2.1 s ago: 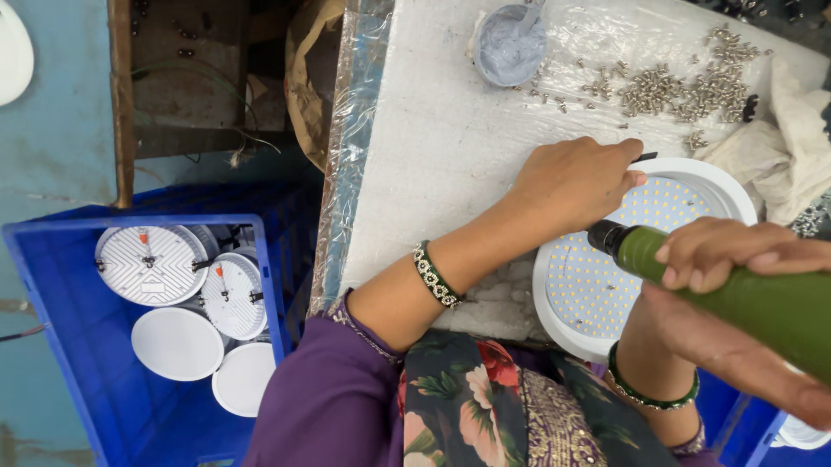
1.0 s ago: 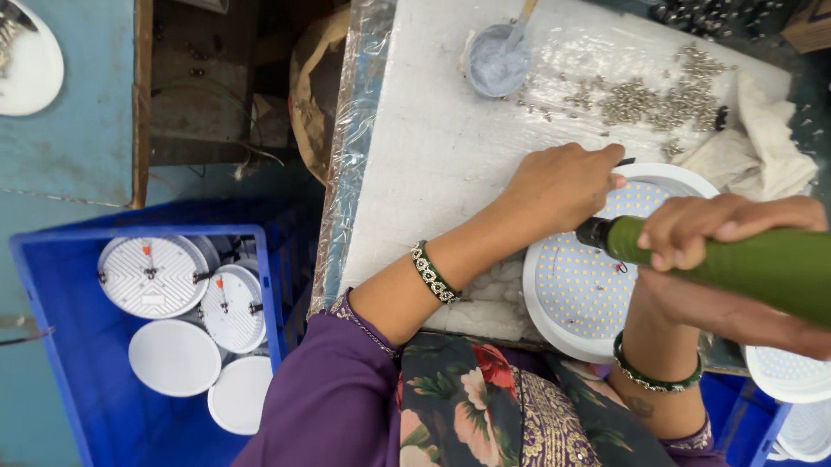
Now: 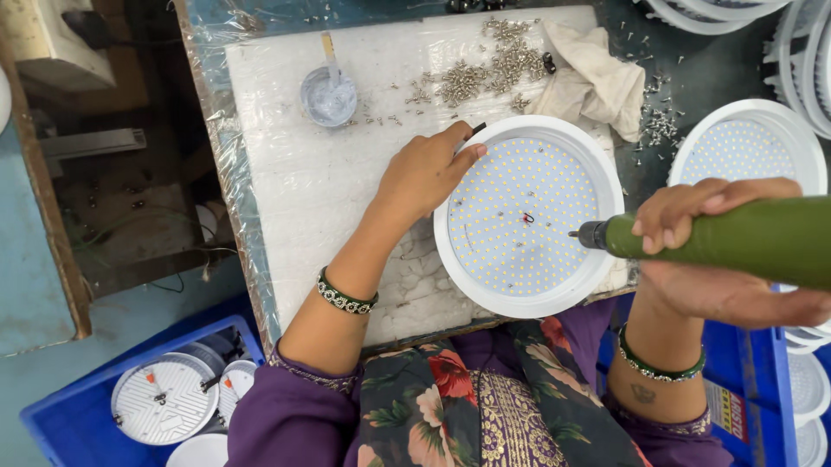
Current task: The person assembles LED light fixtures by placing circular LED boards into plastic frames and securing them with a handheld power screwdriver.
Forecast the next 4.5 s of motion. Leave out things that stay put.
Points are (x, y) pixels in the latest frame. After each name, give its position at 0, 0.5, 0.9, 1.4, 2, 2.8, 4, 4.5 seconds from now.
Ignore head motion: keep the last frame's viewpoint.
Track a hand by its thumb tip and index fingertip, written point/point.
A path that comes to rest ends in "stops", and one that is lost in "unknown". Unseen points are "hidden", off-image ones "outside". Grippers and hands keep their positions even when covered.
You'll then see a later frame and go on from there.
green power screwdriver: (714, 240) (609, 190) (575, 179) (569, 183) (549, 186) (545, 182) (741, 178) (705, 208)
right hand: outside/(715, 224) (731, 245)/(590, 164) (691, 227)/(569, 158) (697, 240)/(567, 164) (670, 237)/(543, 167) (642, 235)/(540, 167) (818, 241)/(697, 164) (825, 267)/(676, 181)

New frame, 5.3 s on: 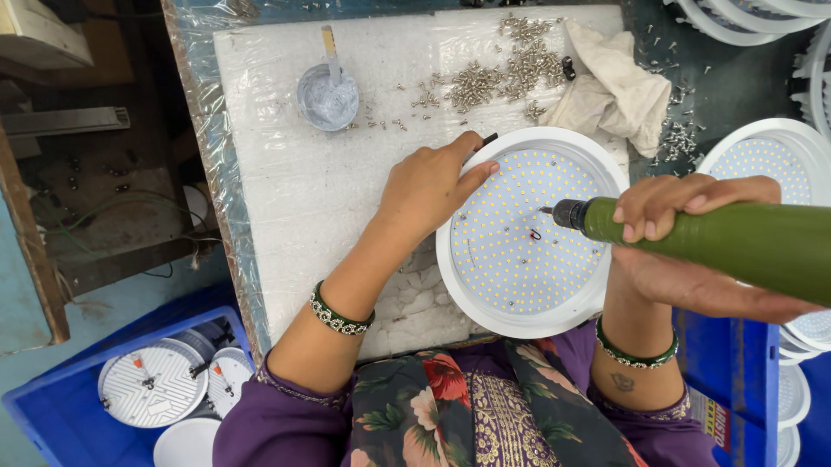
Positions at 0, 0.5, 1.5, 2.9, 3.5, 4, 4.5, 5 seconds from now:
green power screwdriver: (701, 236) (675, 239) (752, 320) (663, 323) (668, 328) (776, 372) (784, 316) (761, 303)
right hand: outside/(704, 213) (790, 306)/(681, 212) outside/(730, 298) (756, 425)/(650, 295) (779, 428)/(659, 307) outside/(811, 377) outside/(764, 292) outside/(768, 281)

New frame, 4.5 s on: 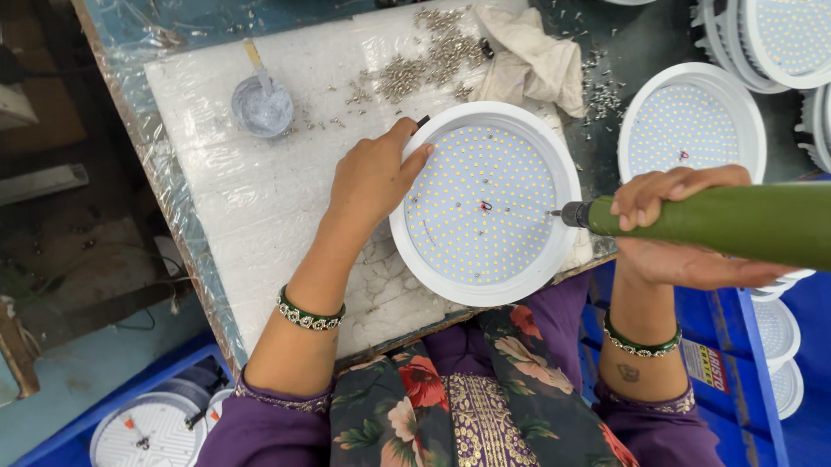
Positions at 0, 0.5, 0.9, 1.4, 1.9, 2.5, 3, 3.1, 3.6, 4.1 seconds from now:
green power screwdriver: (704, 221) (684, 215) (671, 209) (664, 220) (686, 221) (604, 282) (601, 285) (598, 285) (591, 307) (720, 243)
right hand: (805, 281)/(682, 204) (814, 265)/(685, 194) (787, 252)/(672, 195) (756, 263)/(640, 208) (810, 283)/(674, 204) (711, 335)/(574, 272) (709, 338)/(591, 264) (705, 341)/(590, 265) (624, 351)/(538, 283) (788, 328)/(645, 221)

